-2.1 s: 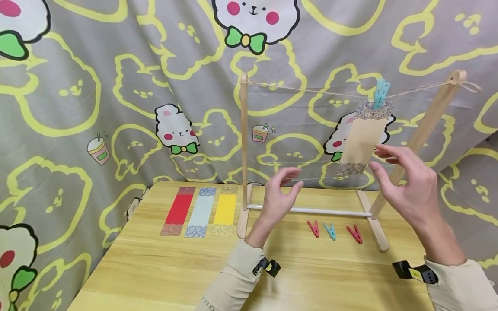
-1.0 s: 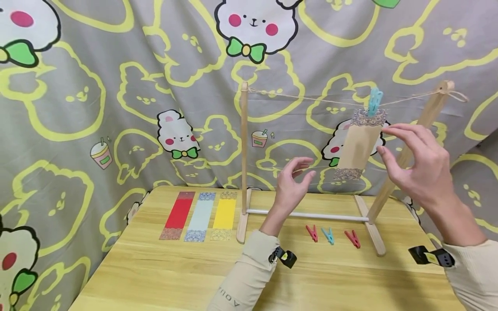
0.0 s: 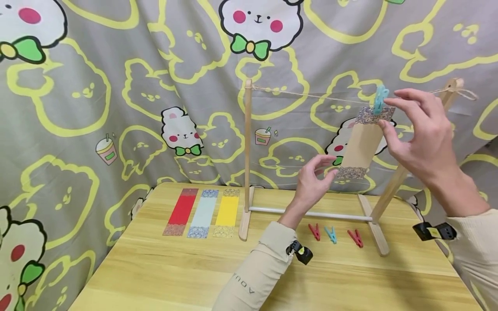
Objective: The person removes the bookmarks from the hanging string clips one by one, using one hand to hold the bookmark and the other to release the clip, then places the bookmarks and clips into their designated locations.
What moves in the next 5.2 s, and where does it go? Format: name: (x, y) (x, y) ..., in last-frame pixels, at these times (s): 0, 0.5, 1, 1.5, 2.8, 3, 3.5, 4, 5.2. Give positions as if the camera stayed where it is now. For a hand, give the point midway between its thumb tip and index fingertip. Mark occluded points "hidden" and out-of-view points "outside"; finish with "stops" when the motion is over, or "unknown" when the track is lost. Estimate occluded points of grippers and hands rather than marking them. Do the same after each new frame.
beige bookmark with patterned ends: (363, 145) (363, 145) (363, 145) (367, 148) (365, 156) (360, 156) (356, 160) (349, 171) (340, 177)
blue clothespin: (380, 100) (380, 100) (380, 100) (380, 99) (386, 97) (391, 89) (390, 87) (388, 90) (386, 124)
left hand: (340, 165) (350, 168) (356, 170) (357, 171) (349, 179) (346, 179) (342, 184) (337, 194) (326, 200)
right hand: (389, 110) (389, 98) (388, 80) (388, 78) (395, 79) (402, 72) (402, 75) (399, 84) (402, 120)

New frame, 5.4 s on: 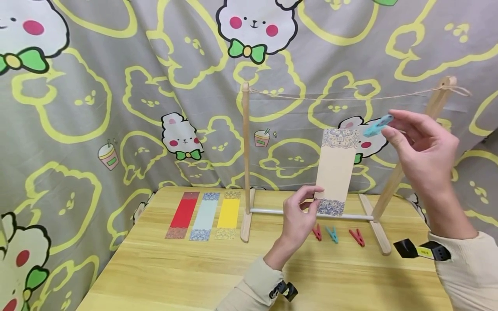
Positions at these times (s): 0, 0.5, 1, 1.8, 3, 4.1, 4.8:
beige bookmark with patterned ends: (335, 172) (324, 174) (308, 172) (285, 174) (244, 172) (226, 168) (211, 166)
blue clothespin: (377, 126) (382, 132) (376, 144) (373, 156) (368, 174) (370, 184) (374, 186)
left hand: (323, 196) (313, 199) (298, 198) (275, 198) (240, 196) (220, 192) (205, 191)
right hand: (393, 122) (397, 129) (394, 141) (391, 155) (386, 174) (386, 183) (389, 185)

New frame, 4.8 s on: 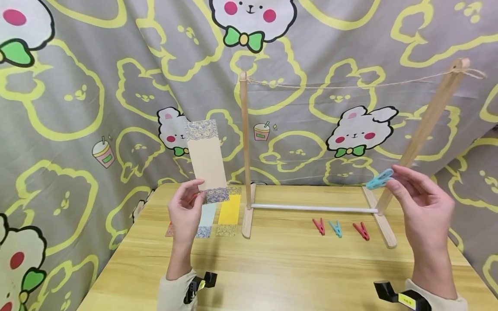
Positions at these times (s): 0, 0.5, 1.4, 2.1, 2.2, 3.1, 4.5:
beige bookmark with patterned ends: (209, 162) (193, 163) (187, 167) (180, 169) (178, 170) (163, 175) (159, 185)
blue clothespin: (380, 180) (383, 181) (385, 183) (383, 187) (383, 187) (377, 191) (364, 194)
left hand: (202, 188) (191, 187) (183, 189) (175, 191) (173, 192) (158, 197) (151, 206)
right hand: (396, 178) (399, 179) (399, 180) (394, 183) (394, 183) (387, 186) (372, 189)

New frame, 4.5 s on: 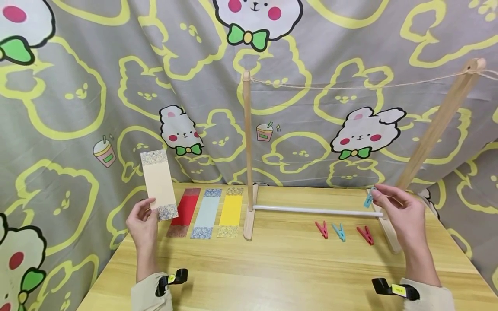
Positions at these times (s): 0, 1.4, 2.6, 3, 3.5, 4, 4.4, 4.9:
beige bookmark with patterned ends: (160, 185) (151, 194) (151, 201) (152, 204) (153, 206) (154, 209) (156, 211) (156, 214)
blue clothespin: (370, 198) (350, 201) (334, 206) (328, 209) (320, 216) (313, 221) (309, 225) (304, 229)
left hand: (151, 207) (142, 215) (137, 223) (137, 224) (137, 225) (138, 227) (140, 228) (140, 230)
right hand: (378, 193) (358, 196) (341, 200) (335, 203) (324, 209) (317, 212) (311, 216) (305, 220)

